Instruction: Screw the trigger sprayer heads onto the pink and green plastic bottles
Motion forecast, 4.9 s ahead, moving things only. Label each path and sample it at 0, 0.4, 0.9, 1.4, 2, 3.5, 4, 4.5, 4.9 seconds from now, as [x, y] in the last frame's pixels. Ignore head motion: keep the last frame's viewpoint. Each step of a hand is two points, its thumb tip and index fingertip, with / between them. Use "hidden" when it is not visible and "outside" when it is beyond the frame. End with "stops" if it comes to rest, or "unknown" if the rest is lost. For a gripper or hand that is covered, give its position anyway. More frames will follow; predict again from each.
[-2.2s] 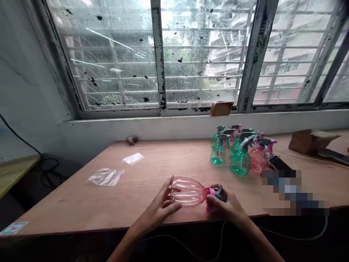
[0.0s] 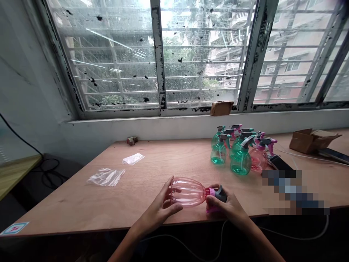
left hand: [180, 205]/[173, 176] [180, 206]/[171, 175] [180, 204]/[174, 175] [180, 204]/[174, 175] [183, 212]/[172, 174] [181, 205]/[172, 175] [179, 202]/[172, 175] [182, 210]/[176, 178] [181, 208]/[174, 176]

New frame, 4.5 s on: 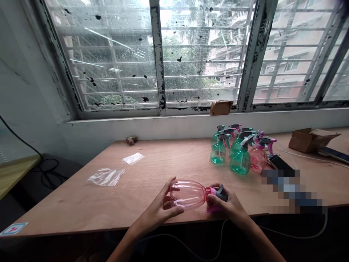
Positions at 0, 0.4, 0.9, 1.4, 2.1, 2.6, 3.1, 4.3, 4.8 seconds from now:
left hand: [182, 209]/[176, 178] [181, 207]/[174, 175] [181, 205]/[175, 176] [181, 206]/[173, 175] [181, 206]/[172, 175] [181, 204]/[173, 176] [179, 200]/[174, 177] [182, 208]/[172, 175] [180, 201]/[173, 174]

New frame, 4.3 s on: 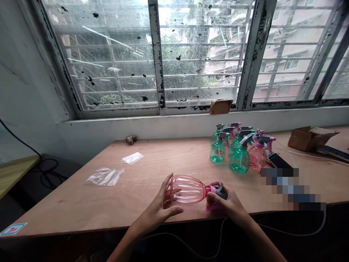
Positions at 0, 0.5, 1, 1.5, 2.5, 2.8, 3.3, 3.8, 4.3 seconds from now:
left hand: [181, 207]/[171, 174] [179, 200]/[172, 174] [178, 198]/[174, 176] [179, 202]/[173, 174] [183, 210]/[173, 173] [179, 201]/[174, 174] [182, 206]/[174, 175] [180, 205]/[174, 175] [178, 203]/[173, 173]

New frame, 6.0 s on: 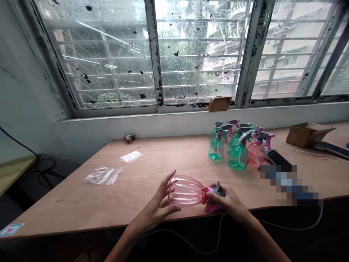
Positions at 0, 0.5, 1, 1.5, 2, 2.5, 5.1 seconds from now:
pink plastic bottle: [186, 190] [186, 189] [186, 191] [187, 191] [188, 191] [190, 203] [204, 150]
pink and grey sprayer head: [216, 192] [215, 192] [215, 192] [216, 191] [217, 192] [219, 197] [208, 133]
left hand: [180, 207]/[175, 174] [179, 207]/[174, 175] [179, 206]/[174, 175] [181, 209]/[174, 175] [183, 213]/[173, 173] [187, 226]/[186, 195] [177, 158]/[175, 153]
right hand: [206, 192]/[206, 194] [206, 191]/[205, 197] [205, 192]/[206, 197] [206, 192]/[206, 195] [207, 192]/[207, 194] [210, 187]/[209, 198] [193, 206]/[183, 181]

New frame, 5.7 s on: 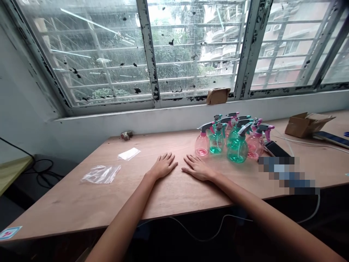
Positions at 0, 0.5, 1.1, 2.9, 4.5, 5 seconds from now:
pink plastic bottle: [202, 146] [198, 146] [194, 146] hidden [139, 142] [139, 142]
pink and grey sprayer head: [206, 127] [206, 127] [206, 136] [215, 162] stops
green plastic bottle: [215, 143] [215, 143] [215, 143] [215, 143] [167, 187] [142, 162]
teal and grey sprayer head: [220, 127] [220, 127] [220, 127] [220, 127] [230, 153] [200, 159]
left hand: [175, 167]/[175, 157] [174, 156]/[173, 151] [200, 157]/[193, 138] unknown

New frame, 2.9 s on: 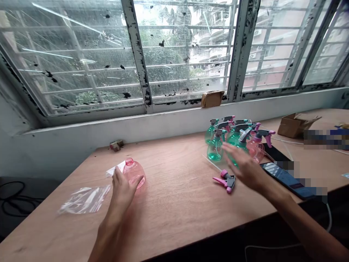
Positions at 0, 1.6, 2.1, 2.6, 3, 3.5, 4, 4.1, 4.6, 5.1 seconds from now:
green plastic bottle: [214, 150] [172, 219] [138, 184] [134, 189] stops
teal and grey sprayer head: [219, 133] [245, 172] [209, 180] stops
green plastic bottle: [238, 148] [238, 148] [238, 148] [241, 158] [219, 180] [211, 245] outside [187, 233] [157, 179] [152, 171]
teal and grey sprayer head: [244, 135] [244, 135] [244, 135] [248, 137] [249, 176] [229, 210] [282, 203] [261, 178] [214, 175] [214, 176]
right hand: [232, 160]/[222, 146] [259, 181]/[244, 169] [219, 168]/[210, 156] [247, 142]/[241, 143] [248, 169]/[241, 161] [219, 208]/[223, 209] [279, 203]/[266, 192] [260, 183]/[252, 173] [210, 175]/[207, 172] [260, 131]/[266, 129]

